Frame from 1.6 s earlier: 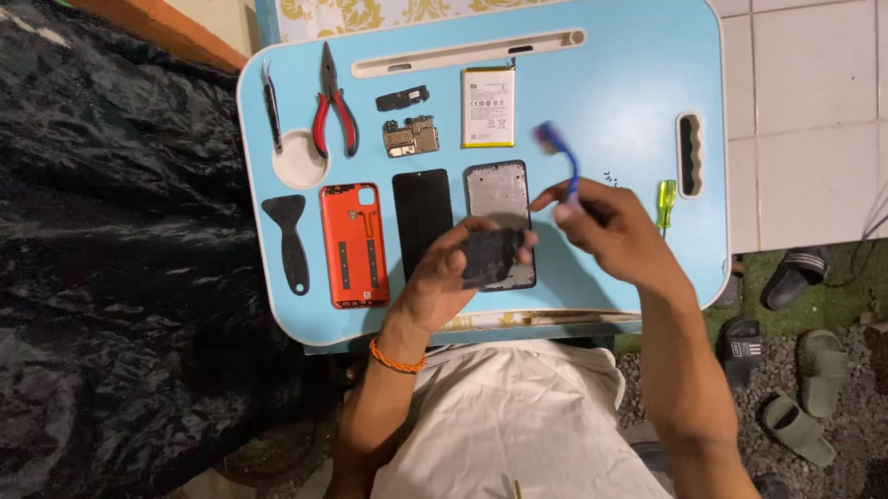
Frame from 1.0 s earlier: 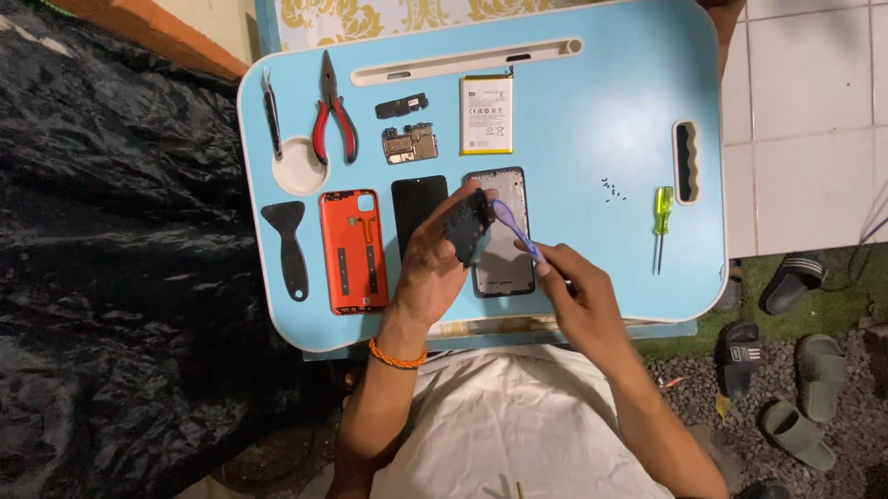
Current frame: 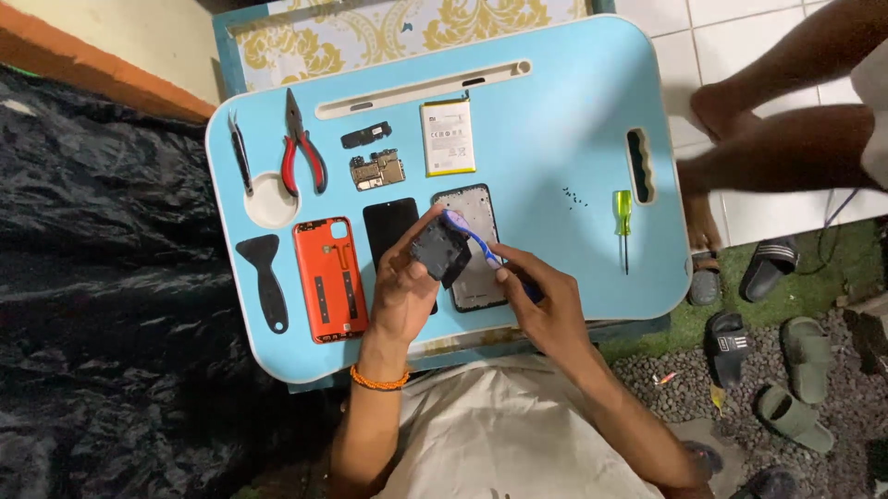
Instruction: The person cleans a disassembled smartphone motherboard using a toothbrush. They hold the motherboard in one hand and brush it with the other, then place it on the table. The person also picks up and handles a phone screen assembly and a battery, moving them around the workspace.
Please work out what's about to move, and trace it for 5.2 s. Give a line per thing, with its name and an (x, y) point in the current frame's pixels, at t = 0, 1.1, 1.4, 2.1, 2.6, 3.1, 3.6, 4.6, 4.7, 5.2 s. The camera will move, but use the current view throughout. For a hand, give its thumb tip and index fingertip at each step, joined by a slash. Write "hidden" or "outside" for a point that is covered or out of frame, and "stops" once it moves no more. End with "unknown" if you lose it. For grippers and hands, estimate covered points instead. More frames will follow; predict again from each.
blue toothbrush: (493, 259) (470, 286) (464, 289) (454, 290) (474, 264) (449, 302) (475, 258) (455, 287) (450, 293) (462, 278)
black plastic motherboard cover: (441, 251) (429, 248) (429, 246) (413, 245) (420, 254) (408, 246) (423, 256) (416, 253) (411, 250) (418, 256)
left hand: (420, 269)/(434, 208) (406, 272)/(422, 212) (405, 267)/(422, 209) (392, 272)/(411, 209) (400, 275)/(417, 218) (387, 277)/(409, 215) (402, 278)/(423, 216) (394, 276)/(412, 214) (387, 277)/(412, 214) (396, 279)/(416, 216)
right hand: (505, 274)/(490, 248) (484, 303)/(466, 278) (480, 306)/(462, 283) (468, 307)/(452, 288) (491, 281)/(471, 263) (465, 322)/(445, 301) (490, 278)/(471, 265) (473, 304)/(454, 289) (467, 308)/(448, 291) (478, 300)/(458, 277)

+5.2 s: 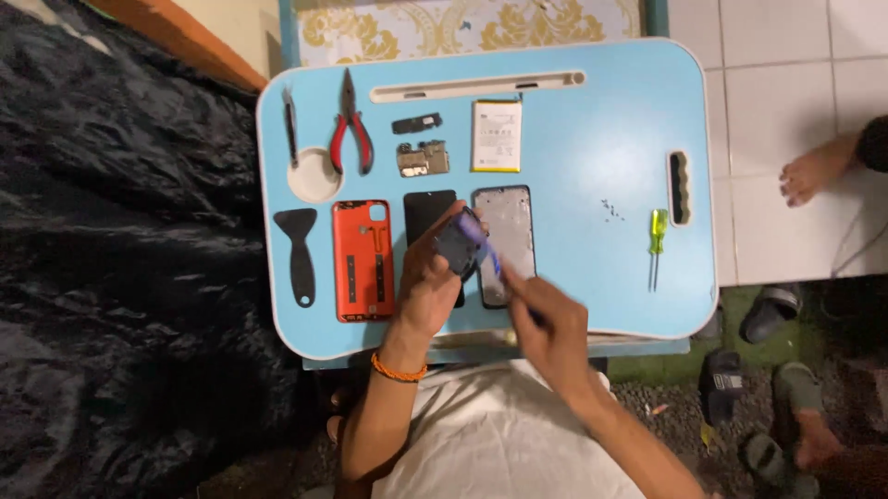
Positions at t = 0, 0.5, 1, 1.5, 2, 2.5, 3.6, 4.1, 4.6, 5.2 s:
blue toothbrush: (501, 270) (507, 274) (521, 277) (512, 284) (509, 273) (528, 260) (515, 268) (490, 290) (500, 304) (519, 264)
left hand: (440, 261)/(460, 205) (434, 265)/(461, 209) (427, 266)/(447, 205) (435, 269)/(449, 213) (438, 265)/(463, 205) (456, 275)/(473, 214) (446, 268)/(468, 212) (449, 267)/(470, 212) (430, 261)/(459, 212) (442, 271)/(462, 215)
right hand: (513, 294)/(498, 268) (520, 293)/(502, 280) (530, 298)/(521, 272) (523, 302)/(508, 300) (518, 292)/(505, 267) (541, 275)/(527, 250) (530, 283)/(510, 270) (505, 314)/(490, 289) (517, 324)/(499, 300) (531, 282)/(517, 255)

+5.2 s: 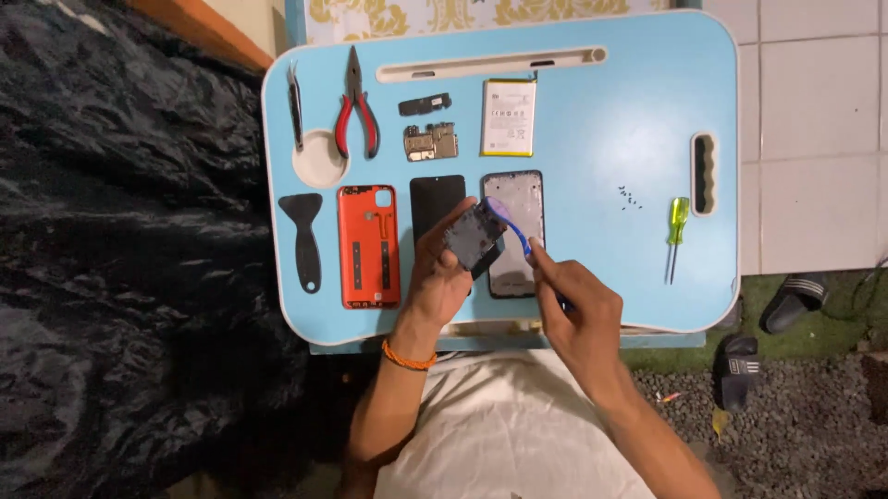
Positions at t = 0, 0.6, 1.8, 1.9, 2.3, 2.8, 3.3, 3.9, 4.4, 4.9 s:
blue toothbrush: (530, 254) (528, 267) (531, 255) (521, 247) (492, 284) (524, 254) (553, 245) (493, 296) (597, 219) (719, 103)
black plastic motherboard cover: (475, 237) (466, 235) (481, 242) (479, 242) (475, 234) (477, 240) (473, 247) (471, 247) (466, 255) (460, 247)
left hand: (449, 259)/(472, 200) (440, 253)/(464, 197) (454, 257)/(481, 205) (449, 256)/(477, 205) (442, 252)/(473, 204) (450, 256)/(474, 203) (440, 270)/(476, 208) (436, 274)/(478, 212) (432, 276)/(472, 218) (431, 261)/(468, 214)
right hand: (543, 272)/(529, 244) (541, 286)/(528, 260) (545, 275)/(533, 246) (534, 267)/(523, 241) (509, 302)/(491, 275) (537, 277)/(524, 251) (565, 273)/(554, 247) (513, 313)/(491, 291) (605, 245)/(590, 244) (722, 111)/(721, 94)

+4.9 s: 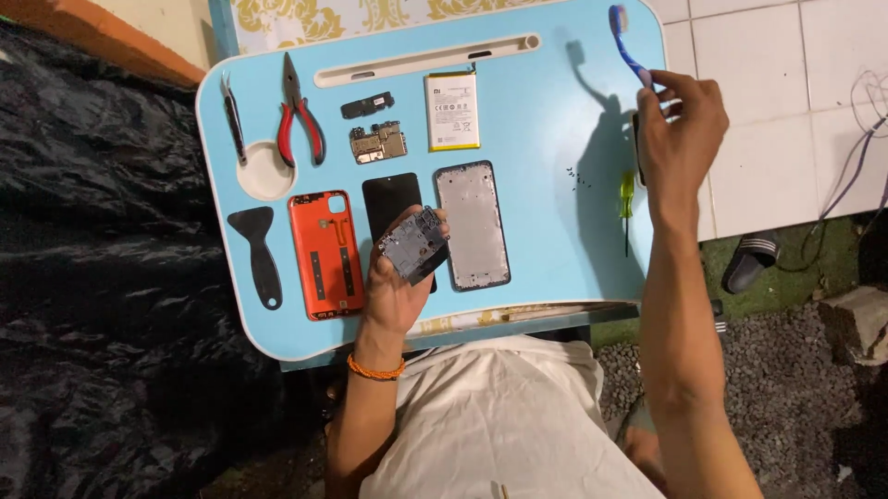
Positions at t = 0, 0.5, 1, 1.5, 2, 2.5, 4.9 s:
blue toothbrush: (647, 80) (619, 84) (604, 104) stops
black plastic motherboard cover: (413, 245) (409, 237) (412, 241) (415, 243) (426, 241) (449, 237) (511, 108)
left hand: (384, 263)/(418, 212) (380, 254)/(413, 205) (380, 259)/(413, 211) (384, 260)/(411, 211) (408, 263)/(423, 200) (475, 247)/(440, 198) (445, 269)/(436, 178)
right hand: (649, 87)/(647, 72) (616, 93)/(624, 86) (596, 115)/(608, 102) (652, 115)/(660, 102) (507, 248)/(503, 236) (465, 250)/(475, 230) (500, 283)/(485, 227)

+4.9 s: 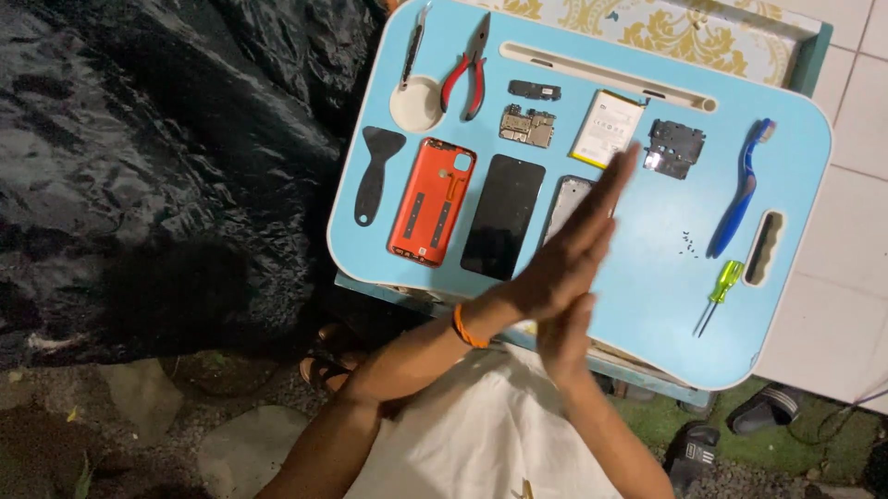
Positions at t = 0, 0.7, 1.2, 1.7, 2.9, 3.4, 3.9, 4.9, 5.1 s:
phone motherboard with metal shields: (527, 126) (527, 126) (527, 126) (527, 126) (579, 206) (576, 214) (579, 224) (582, 240) (584, 242)
left hand: (605, 251)/(634, 169) (455, 226)/(411, 167) (507, 167)/(514, 134) (502, 136)/(538, 102) (547, 203)/(605, 172) (563, 226)/(584, 176) (568, 248)/(585, 191) (560, 260)/(580, 206) (570, 268)/(591, 205)
right hand: (601, 296)/(600, 243) (658, 246)/(691, 211) (669, 260)/(680, 235) (677, 271)/(686, 246) (597, 219)/(589, 223) (607, 230)/(598, 234) (613, 240)/(603, 246) (594, 265)/(624, 218) (595, 266)/(624, 222)

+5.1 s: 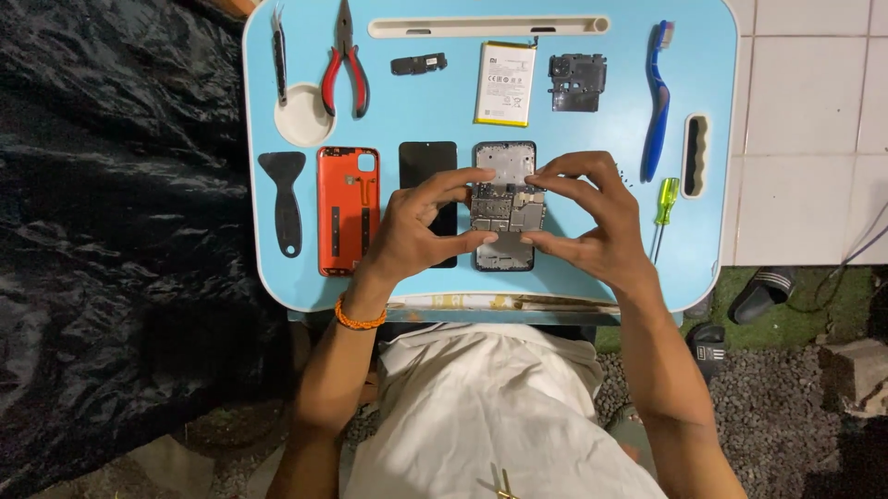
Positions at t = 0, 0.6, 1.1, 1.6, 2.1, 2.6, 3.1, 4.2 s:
blue toothbrush: (659, 98) (659, 98) (659, 98) (651, 144) (648, 137) (570, 224) (558, 228) (569, 170)
phone motherboard with metal shields: (506, 208) (501, 214) (491, 214) (494, 217) (489, 203) (474, 196) (479, 193) (508, 198)
left hand: (494, 242)/(492, 173) (497, 251)/(493, 184) (493, 245)/(485, 183) (494, 244)/(484, 194) (486, 232)/(479, 180) (474, 228)/(464, 173) (482, 225)/(469, 172) (512, 242)/(485, 177)
right hand: (521, 232)/(530, 181) (512, 237)/(523, 186) (546, 205)/(560, 159) (680, 110)/(685, 129) (657, 161)/(643, 138) (585, 240)/(569, 219) (566, 241)/(556, 225) (532, 193)/(535, 207)

